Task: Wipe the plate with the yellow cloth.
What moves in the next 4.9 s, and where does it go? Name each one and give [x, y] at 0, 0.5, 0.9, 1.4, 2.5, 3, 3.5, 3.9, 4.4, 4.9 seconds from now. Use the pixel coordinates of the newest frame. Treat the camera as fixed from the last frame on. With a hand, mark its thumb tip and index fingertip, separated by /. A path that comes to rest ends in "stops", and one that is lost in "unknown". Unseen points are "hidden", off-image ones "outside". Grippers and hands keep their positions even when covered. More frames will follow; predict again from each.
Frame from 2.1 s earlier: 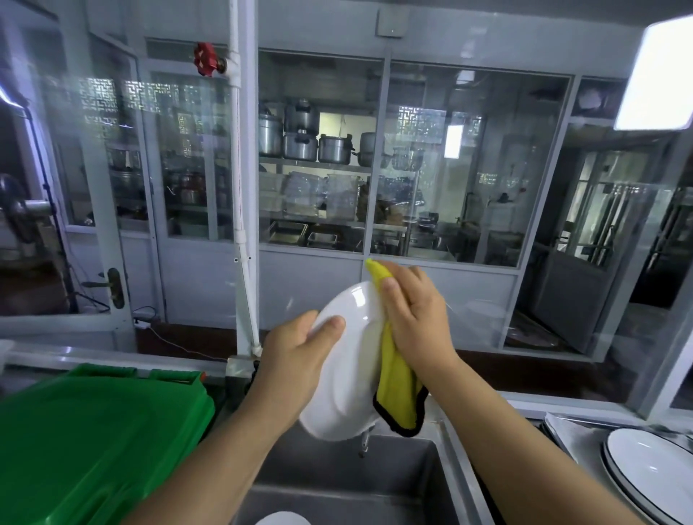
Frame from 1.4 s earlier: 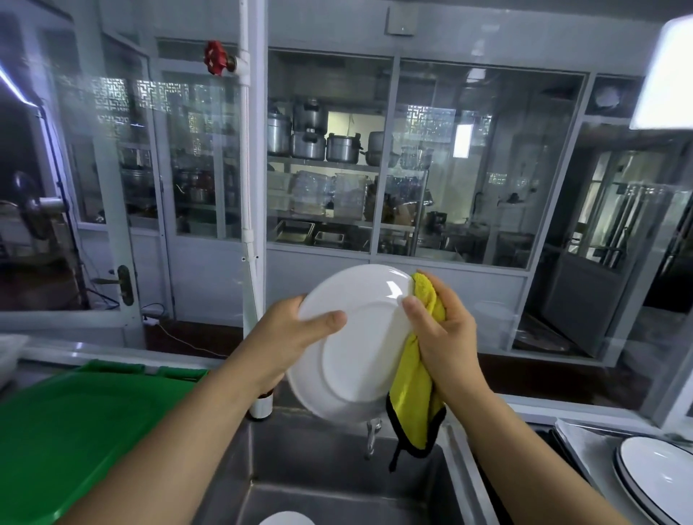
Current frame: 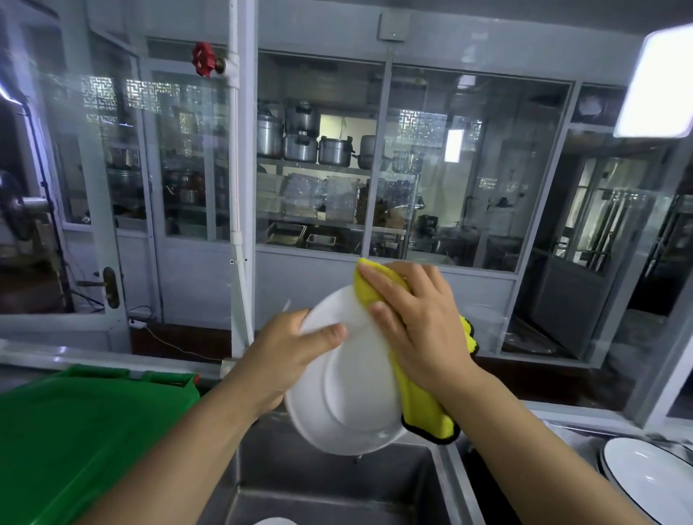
yellow cloth with black trim: [417, 384] [384, 405] [372, 376] [409, 380] [338, 377] [434, 494] outside outside outside outside
white plate: [352, 370] [331, 313] [345, 317] [348, 339] [312, 376] [384, 376] [569, 512] outside outside outside
left hand: [353, 331]/[352, 326] [285, 285]/[294, 286] [303, 302]/[325, 319] [314, 308]/[322, 312] [273, 331]/[278, 345] [326, 334]/[335, 339] [601, 482]/[600, 480] outside outside outside
right hand: [375, 292]/[368, 259] [390, 337]/[390, 301] [316, 375]/[309, 342] [384, 312]/[380, 284] [333, 304]/[329, 277] [446, 417]/[451, 378] outside outside outside outside

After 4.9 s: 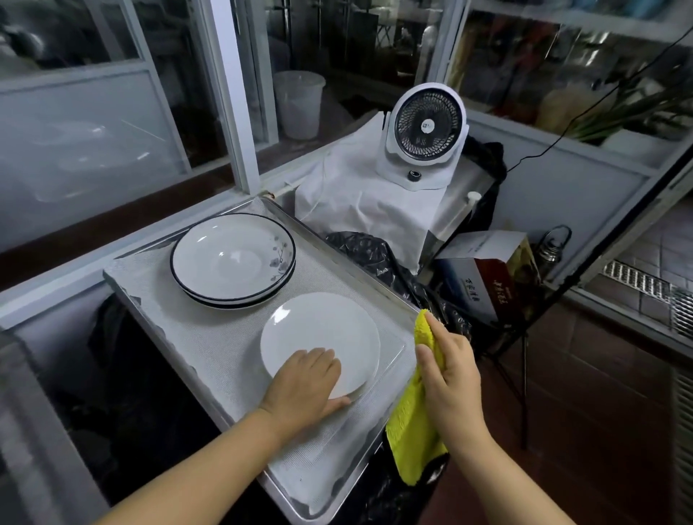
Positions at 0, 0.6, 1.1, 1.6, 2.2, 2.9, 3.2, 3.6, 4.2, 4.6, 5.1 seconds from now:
yellow cloth with black trim: [414, 411] [248, 427] outside outside outside outside outside hidden hidden hidden hidden
left hand: [349, 399]/[331, 369] [167, 413]/[173, 390] outside outside outside outside unknown
right hand: [418, 346]/[426, 311] [233, 343]/[222, 299] outside outside outside outside outside unknown

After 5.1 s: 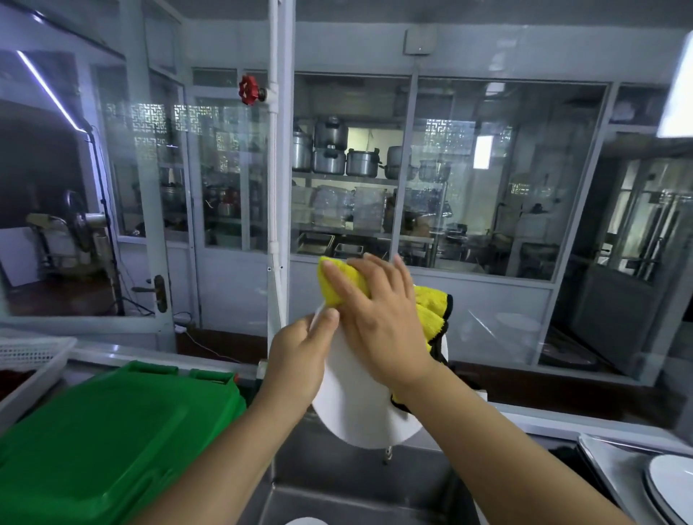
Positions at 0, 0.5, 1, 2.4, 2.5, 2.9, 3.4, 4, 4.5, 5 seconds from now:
yellow cloth with black trim: [412, 308] [422, 363] [456, 303] [454, 358] [448, 365] [421, 390] [460, 383] [409, 405] [423, 411] [420, 370]
white plate: [374, 363] [363, 346] [387, 359] [382, 328] [383, 325] [379, 324] [380, 339] [368, 335] [360, 331] [377, 350]
left hand: [335, 300]/[342, 331] [334, 325]/[342, 328] [369, 296]/[353, 329] [323, 286]/[346, 297] [322, 289]/[344, 299] [314, 296]/[338, 303] [309, 303]/[333, 315] [369, 302]/[382, 324] [327, 311]/[331, 309] [338, 310]/[354, 310]
right hand: [339, 296]/[332, 258] [410, 297]/[419, 262] [384, 286]/[383, 254] [412, 328]/[418, 296] [393, 338]/[396, 303] [372, 395]/[357, 367] [464, 301]/[455, 289] [395, 356]/[391, 324] [402, 372]/[400, 343] [364, 360]/[360, 322]

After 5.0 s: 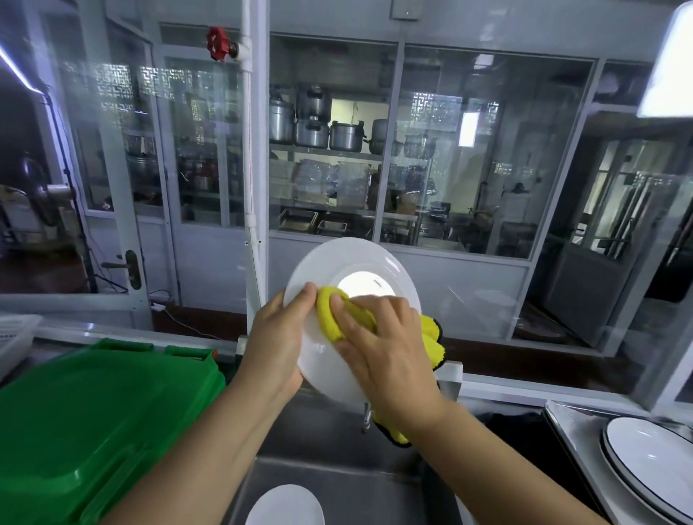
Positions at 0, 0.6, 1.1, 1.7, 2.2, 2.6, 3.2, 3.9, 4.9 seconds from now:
yellow cloth with black trim: [395, 341] [409, 331] [381, 382] [385, 338] [398, 340] [429, 355] [423, 343] [432, 352] [347, 377]
white plate: [353, 322] [360, 317] [344, 309] [354, 339] [358, 297] [357, 330] [353, 337] [353, 336] [346, 298]
left hand: [312, 280]/[328, 280] [326, 281]/[340, 280] [306, 274]/[315, 269] [345, 301]/[356, 305] [341, 275]/[347, 268] [351, 303]/[348, 289] [355, 293]/[357, 292] [323, 286]/[337, 284] [260, 287]/[284, 290]
right hand: [338, 331]/[335, 293] [353, 311]/[352, 276] [359, 337]/[357, 306] [358, 264]/[353, 235] [418, 263]/[408, 247] [399, 293]/[413, 257] [385, 285]/[396, 241] [410, 275]/[404, 247] [327, 373]/[308, 346]

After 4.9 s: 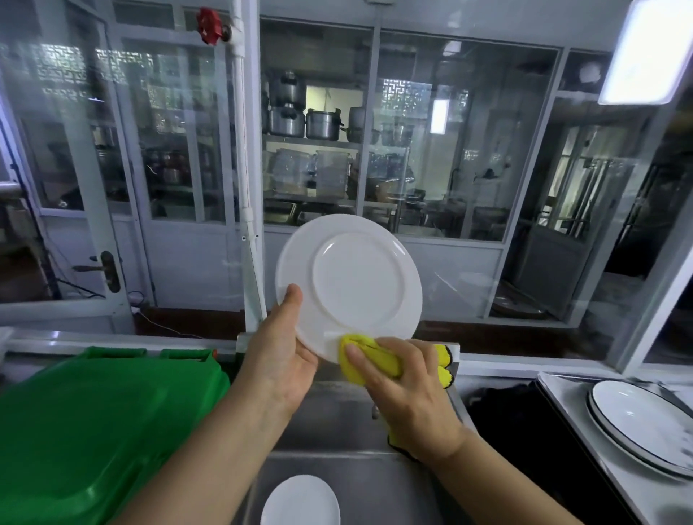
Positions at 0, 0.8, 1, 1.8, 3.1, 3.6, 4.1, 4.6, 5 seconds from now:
yellow cloth with black trim: [395, 366] [478, 429] [576, 450] outside outside outside [469, 476] [377, 501] [379, 515]
white plate: [349, 289] [432, 357] [485, 371] outside outside outside outside hidden hidden
white plate: [301, 504] [301, 504] [301, 504] [301, 504] [301, 504] [301, 504] [301, 504] [301, 504] [311, 432]
left hand: [298, 284]/[317, 285] [400, 321]/[412, 318] [469, 334]/[482, 333] outside outside [675, 512]/[658, 507] [367, 483]/[361, 470] outside outside
right hand: [371, 364]/[355, 339] [444, 389]/[431, 352] [543, 410]/[527, 375] outside outside outside [439, 447]/[432, 420] [356, 478]/[352, 454] [362, 491]/[358, 468]

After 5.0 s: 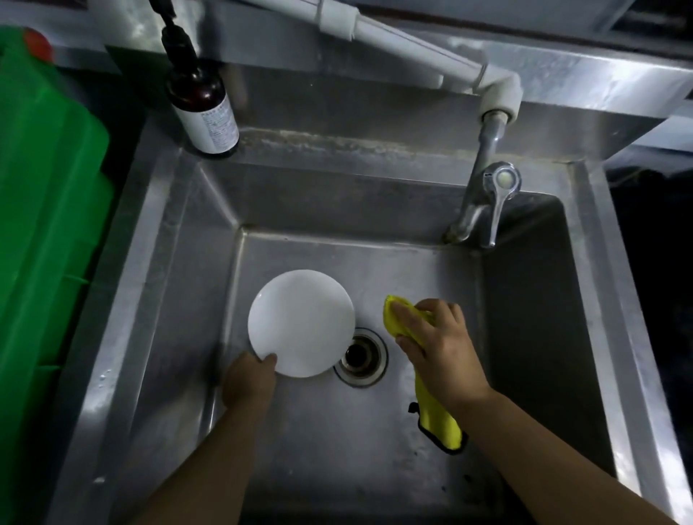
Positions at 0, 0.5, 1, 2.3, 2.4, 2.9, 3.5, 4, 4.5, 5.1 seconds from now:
yellow cloth with black trim: [428, 384] [456, 393] [587, 460] hidden hidden hidden hidden hidden hidden hidden
white plate: [301, 323] [306, 317] [321, 296] hidden hidden hidden hidden hidden hidden hidden
left hand: [275, 355]/[261, 363] [275, 329]/[268, 337] [266, 313]/[276, 319] unknown
right hand: [400, 339]/[398, 306] [424, 351]/[424, 315] [529, 385]/[541, 335] unknown

